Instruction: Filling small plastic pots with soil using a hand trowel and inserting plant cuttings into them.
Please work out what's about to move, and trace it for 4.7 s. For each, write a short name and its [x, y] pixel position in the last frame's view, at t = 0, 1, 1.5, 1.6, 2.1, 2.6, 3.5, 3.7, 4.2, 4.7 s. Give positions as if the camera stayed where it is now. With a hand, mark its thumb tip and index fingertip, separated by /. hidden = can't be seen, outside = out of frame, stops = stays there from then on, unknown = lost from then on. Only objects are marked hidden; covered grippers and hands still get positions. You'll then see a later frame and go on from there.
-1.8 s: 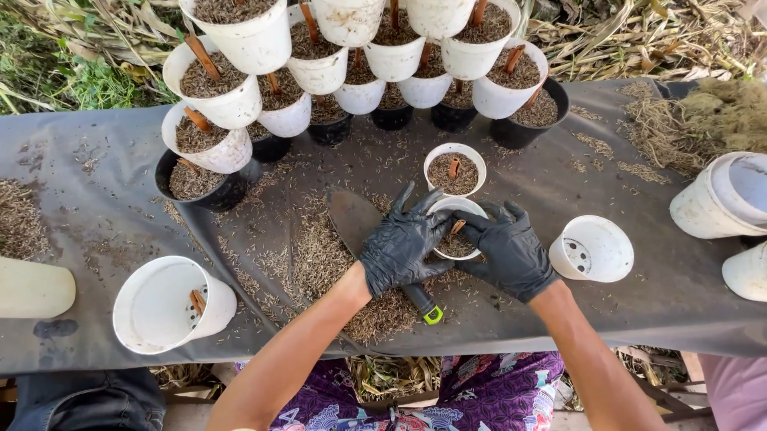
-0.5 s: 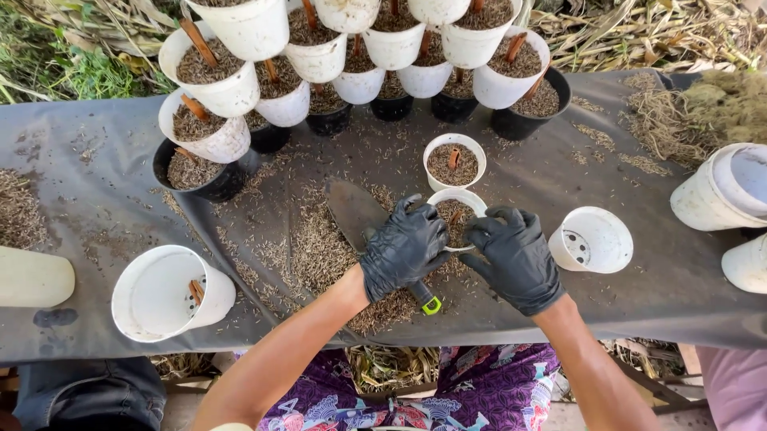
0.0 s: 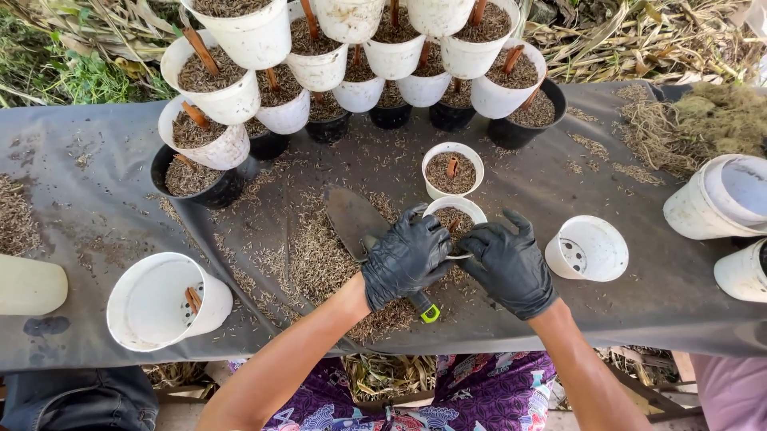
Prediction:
left hand: [441, 246]/[423, 237] [447, 266]/[442, 218] [329, 246]/[319, 248] [309, 256]/[293, 257] [294, 302]/[274, 294] [288, 326]/[287, 319] [307, 341]/[303, 337] [311, 342]/[300, 338] [321, 344]/[298, 345] [321, 344]/[303, 344]
right hand: [454, 258]/[463, 248] [454, 267]/[456, 223] [413, 299]/[419, 276] [370, 321]/[364, 288] [352, 290]/[345, 275] [347, 282]/[339, 252] [410, 213]/[403, 200] [450, 199]/[446, 184] [468, 202]/[459, 184] [477, 221]/[469, 202]

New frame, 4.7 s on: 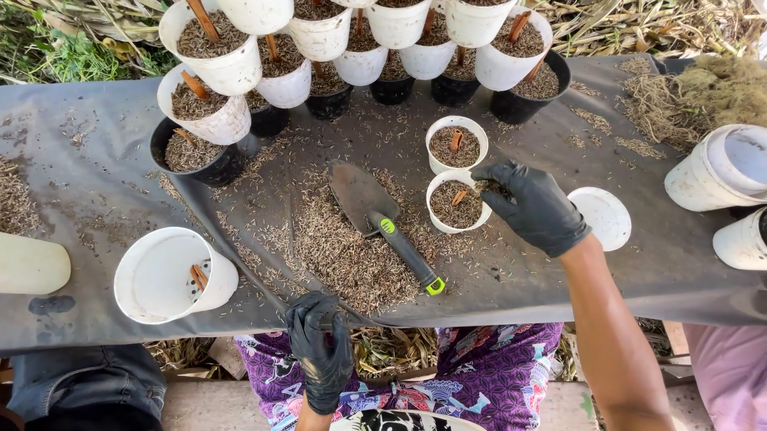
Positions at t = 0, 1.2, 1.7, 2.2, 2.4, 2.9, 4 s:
left hand: [328, 317]/[313, 315] [327, 312]/[327, 308] [322, 320]/[305, 318] [400, 299]/[396, 275] [435, 274]/[429, 240] [460, 251]/[448, 208] [461, 228]/[454, 187]
right hand: [482, 193]/[474, 174] [416, 245]/[406, 239] [368, 255]/[382, 266] [469, 207]/[459, 188] [494, 209]/[494, 196] [462, 233]/[470, 207] [460, 236]/[461, 193]

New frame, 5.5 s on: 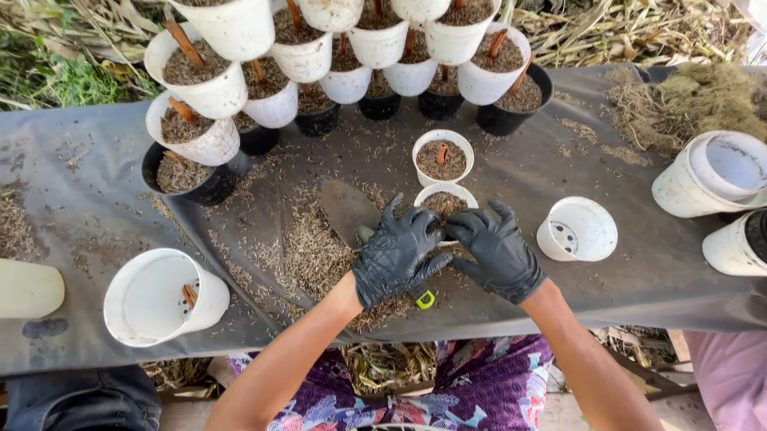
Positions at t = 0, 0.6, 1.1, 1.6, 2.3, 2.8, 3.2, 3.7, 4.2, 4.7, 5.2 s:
left hand: [442, 249]/[432, 231] [437, 237]/[429, 223] [440, 231]/[430, 210] [444, 244]/[444, 207] [435, 235]/[427, 214] [435, 220]/[426, 207] [441, 260]/[432, 229] [445, 240]/[435, 201] [446, 241]/[436, 201] [439, 240]/[429, 216] [440, 239]/[434, 223]
right hand: [446, 259]/[449, 230] [445, 258]/[452, 229] [445, 256]/[449, 218] [446, 259]/[444, 206] [449, 260]/[455, 223] [449, 261]/[455, 234] [443, 263]/[448, 238] [448, 257]/[451, 215] [446, 260]/[450, 210] [447, 258]/[454, 218] [446, 265]/[451, 232]

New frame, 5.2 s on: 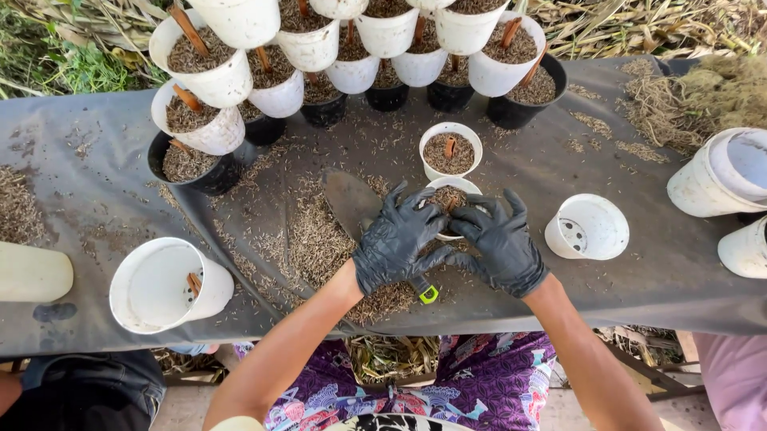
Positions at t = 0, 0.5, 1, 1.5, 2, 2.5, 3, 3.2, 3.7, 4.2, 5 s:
small white plastic pot with soil and a cutting: [451, 208] [451, 208] [451, 208] [451, 208] [451, 208] [451, 208] [451, 208] [451, 208] [451, 208] [441, 213] [386, 154]
left hand: [445, 231]/[439, 214] [448, 239]/[440, 208] [445, 242]/[441, 211] [442, 240]/[436, 220] [449, 248]/[443, 204] [446, 248]/[438, 222] [442, 247]/[438, 223] [438, 246]/[436, 223] [383, 259]/[377, 241] [366, 290]/[369, 279] [381, 319]/[365, 312]
right hand: [450, 257]/[456, 224] [450, 253]/[456, 223] [453, 242]/[460, 208] [454, 246]/[458, 215] [449, 246]/[452, 203] [453, 256]/[457, 218] [453, 252]/[452, 221] [450, 252]/[453, 224] [461, 246]/[468, 213] [458, 240]/[457, 229] [390, 171]/[400, 167]

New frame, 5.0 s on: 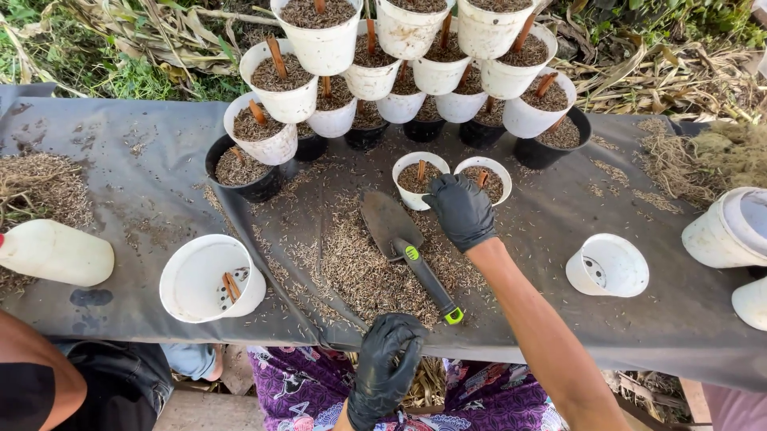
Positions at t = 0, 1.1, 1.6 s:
left hand: [414, 332]/[409, 319] [389, 329]/[371, 315] [383, 331]/[370, 315]
right hand: [426, 195]/[436, 192] [423, 202]/[423, 200] [429, 213]/[427, 198]

